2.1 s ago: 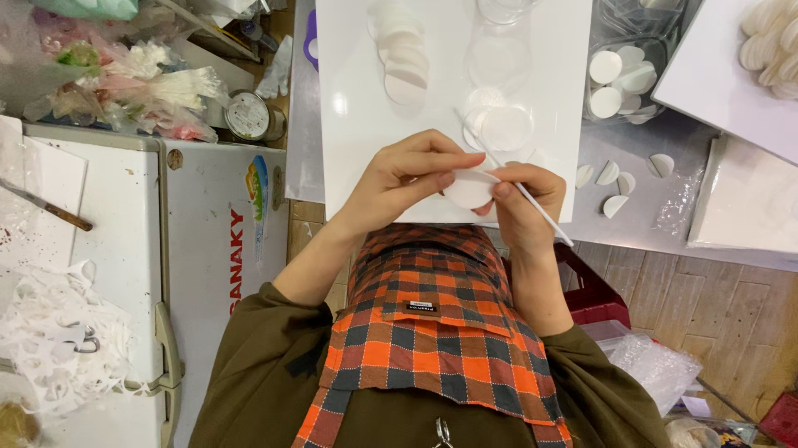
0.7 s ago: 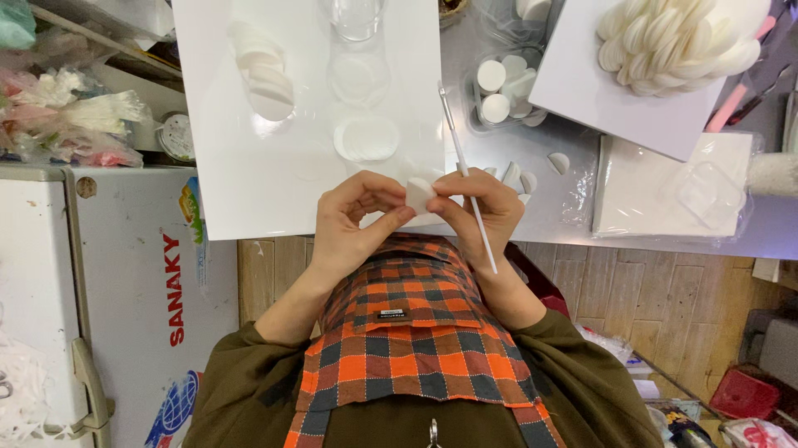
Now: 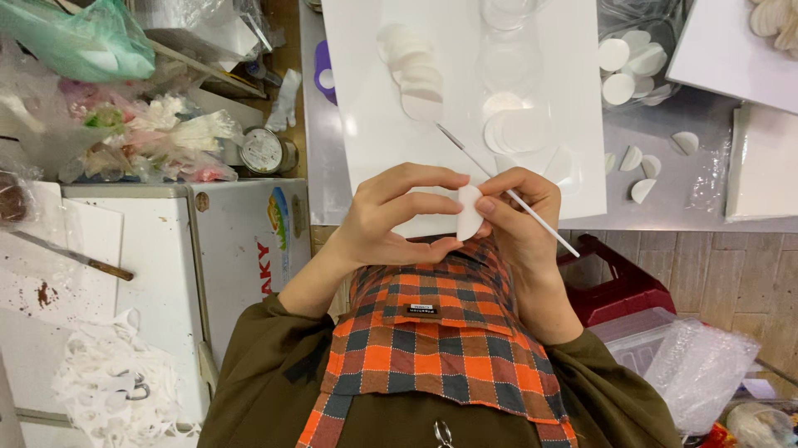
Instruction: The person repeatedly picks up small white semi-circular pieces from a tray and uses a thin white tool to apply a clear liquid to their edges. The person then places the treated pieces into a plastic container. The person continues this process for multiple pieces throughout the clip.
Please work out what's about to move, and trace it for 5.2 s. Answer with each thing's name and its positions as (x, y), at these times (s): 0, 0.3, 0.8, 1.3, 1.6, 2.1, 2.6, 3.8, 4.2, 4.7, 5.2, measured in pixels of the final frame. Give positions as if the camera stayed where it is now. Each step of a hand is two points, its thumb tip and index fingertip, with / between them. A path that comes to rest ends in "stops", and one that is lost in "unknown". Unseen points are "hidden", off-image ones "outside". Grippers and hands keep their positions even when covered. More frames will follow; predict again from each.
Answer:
thin white paintbrush: (507, 189) (516, 200) (512, 173) outside (619, 102) (627, 151) outside (599, 117) (534, 145) (538, 151) (512, 147)
folded white paper circle: (469, 212) (434, 195) (438, 158) (411, 144) (421, 135) (441, 141) (426, 110) (432, 114) (476, 143) (478, 146) (442, 125)
left hand: (456, 237)/(453, 206) (422, 221)/(431, 175) (424, 187)/(443, 162) (388, 163)/(403, 151) (398, 149)/(415, 143) (418, 157)/(438, 150) (429, 159)/(415, 93) (444, 167)/(445, 97) (439, 154)/(431, 92) (397, 91)/(408, 82) (416, 118)/(405, 123)
right hand: (481, 199)/(482, 192) (444, 227)/(472, 211) (479, 173)/(482, 156) outside (585, 89)/(554, 91) (548, 163)/(528, 142) outside (606, 114)/(560, 109) (498, 153)/(516, 144) (500, 155)/(521, 151) (465, 142)/(486, 137)

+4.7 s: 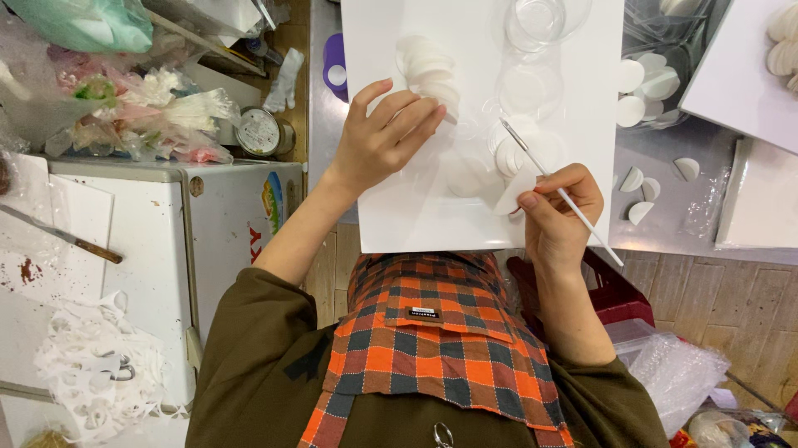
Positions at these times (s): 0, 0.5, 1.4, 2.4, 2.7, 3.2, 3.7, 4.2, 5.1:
thin white paintbrush: (562, 193) (539, 187) (529, 187) (502, 203) (492, 198) (488, 183) (516, 172) (514, 184) (527, 197)
folded white paper circle: (514, 193) (482, 172) (472, 162) (442, 182) (438, 196) (439, 188) (432, 202) stops
folded white paper circle: hidden hidden (430, 116) (430, 116) (430, 116) (439, 120) (458, 155) (466, 182) (475, 201)
left hand: (427, 116)/(440, 111) (449, 152)/(437, 155) (456, 170)/(444, 180) (451, 185)/(455, 158) (445, 200)/(431, 169) (434, 141)/(418, 114) (439, 158)/(426, 151) (454, 177)/(473, 152) (460, 228)/(465, 190)
right hand: (524, 191)/(546, 190) (492, 176)/(514, 174) (481, 171)/(506, 175) (459, 187)/(485, 197) (447, 206)/(473, 201) (456, 177)/(472, 179) (476, 173)/(487, 147) (492, 182)/(486, 174) (486, 204)/(493, 177)

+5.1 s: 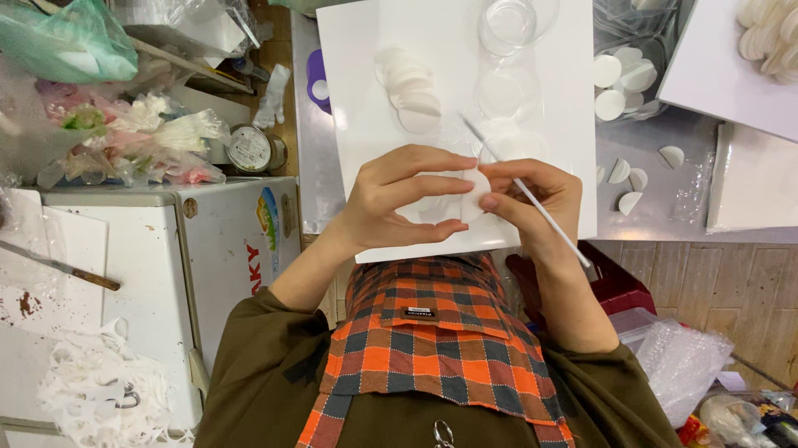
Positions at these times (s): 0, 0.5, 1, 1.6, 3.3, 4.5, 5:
thin white paintbrush: (525, 189) (495, 199) outside (591, 194) hidden (536, 132) (517, 143)
folded white paper circle: (474, 195) (455, 190) (427, 165) (449, 175) (426, 150) (453, 150) (466, 153)
left hand: (462, 225)/(463, 186) (441, 222)/(450, 181) (407, 180)/(416, 165) (416, 178)/(439, 170) (425, 174)/(423, 115) (446, 175)/(438, 121) (412, 159)/(415, 124)
right hand: (486, 199)/(490, 173) (451, 200)/(457, 198) outside (550, 214)/(514, 191) outside (519, 131)/(506, 129) (471, 154)/(487, 149)

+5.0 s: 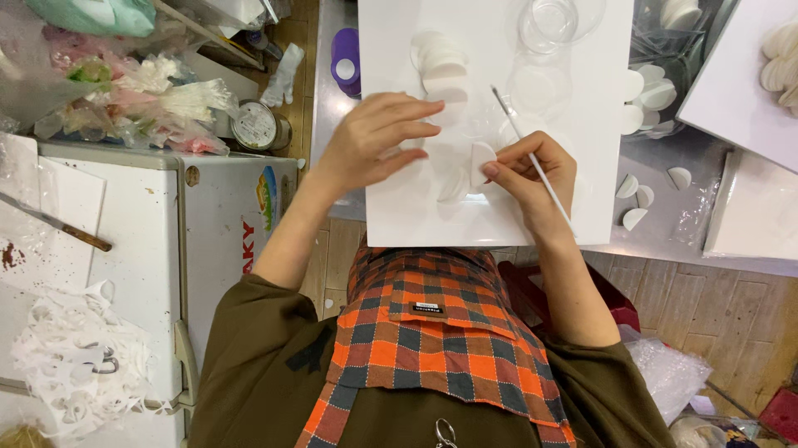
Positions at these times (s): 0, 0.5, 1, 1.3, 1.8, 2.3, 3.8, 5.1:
thin white paintbrush: (534, 161) (549, 162) (543, 165) (545, 166) (533, 170) (531, 168) (545, 185) (606, 169)
folded white paper circle: (483, 164) (498, 165) (498, 160) (503, 159) (485, 146) (488, 146) (498, 192) (501, 195)
left hand: (426, 163)/(435, 129) (439, 116)/(434, 113) (436, 107)/(437, 111) (453, 120)/(438, 122) (466, 158)/(454, 165) (475, 163)/(467, 164) (448, 167)/(437, 148) (448, 107)/(451, 111)
right hand: (486, 166)/(503, 163) (504, 164)/(522, 160) (502, 158)/(515, 143) (505, 156)/(514, 148) (492, 151)/(504, 152) (493, 150)/(506, 153) (509, 182)/(516, 178) (571, 149)/(576, 151)

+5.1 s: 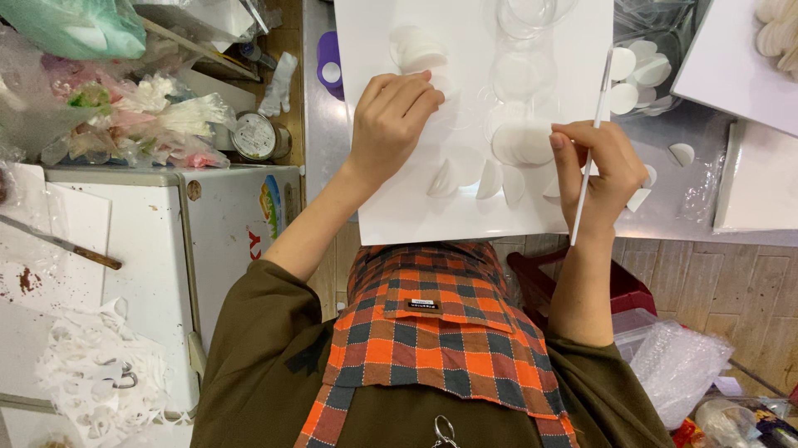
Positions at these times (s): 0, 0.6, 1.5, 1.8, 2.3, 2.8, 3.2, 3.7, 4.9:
thin white paintbrush: (591, 147) (569, 142) (526, 143) (528, 152) (523, 152) (550, 173) (542, 153) (548, 170) (576, 161)
folded white paper circle: (439, 97) (451, 124) (478, 151) (483, 152) (511, 177) (500, 182) (508, 190) (503, 175) (529, 154)
folded white paper circle: hidden hidden (436, 80) (436, 80) (436, 80) (436, 80) (436, 80) (436, 80) (471, 134)
left hand: (429, 98)/(432, 102) (448, 120)/(444, 99) (466, 146)/(491, 116) (471, 144)/(494, 99) (475, 189)/(479, 162) (482, 209)/(489, 173) (472, 211)/(481, 184) (471, 172)/(481, 159) (464, 125)/(457, 123)
right hand: (555, 130)/(560, 132) (520, 145)/(531, 125) (493, 159)/(502, 145) (498, 152)/(498, 147) (556, 163)/(513, 157) (510, 179)/(518, 166) (522, 203)/(518, 144) (503, 172)/(512, 158) (537, 149)/(544, 142)

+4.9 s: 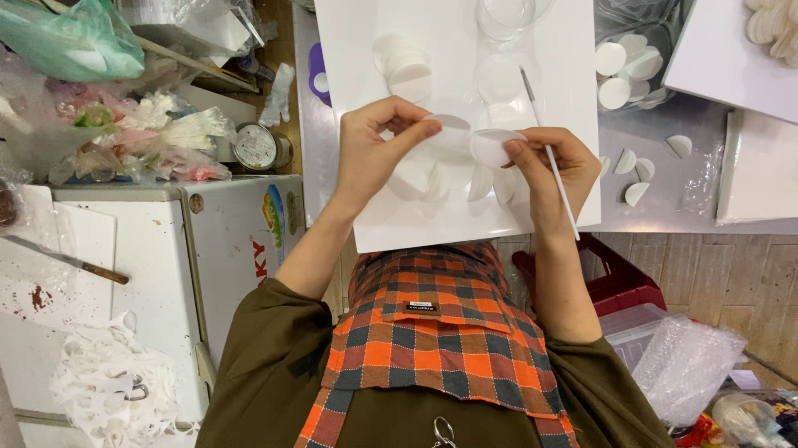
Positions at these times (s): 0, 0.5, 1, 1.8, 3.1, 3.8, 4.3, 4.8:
thin white paintbrush: (550, 153) (551, 153) (548, 149) (518, 160) (523, 174) (639, 42) (624, 6) outside
folded white paper circle: (497, 147) (499, 149) (496, 145) (474, 155) (486, 172) (425, 241) (392, 244) (383, 245)
folded white paper circle: (444, 131) (428, 98) (434, 99) (426, 172) stops
left hand: (438, 122)/(431, 120) (413, 92)/(407, 89) (428, 109)/(414, 94) (445, 132)/(435, 107) (471, 193)/(485, 143) (420, 242)/(426, 223) (392, 251)/(390, 233) (383, 249)/(379, 233)
right hand: (511, 142)/(518, 135) (513, 146)/(520, 137) (509, 143)/(515, 134) (481, 159)/(485, 148) (485, 176)/(496, 167) (620, 5)/outside unknown

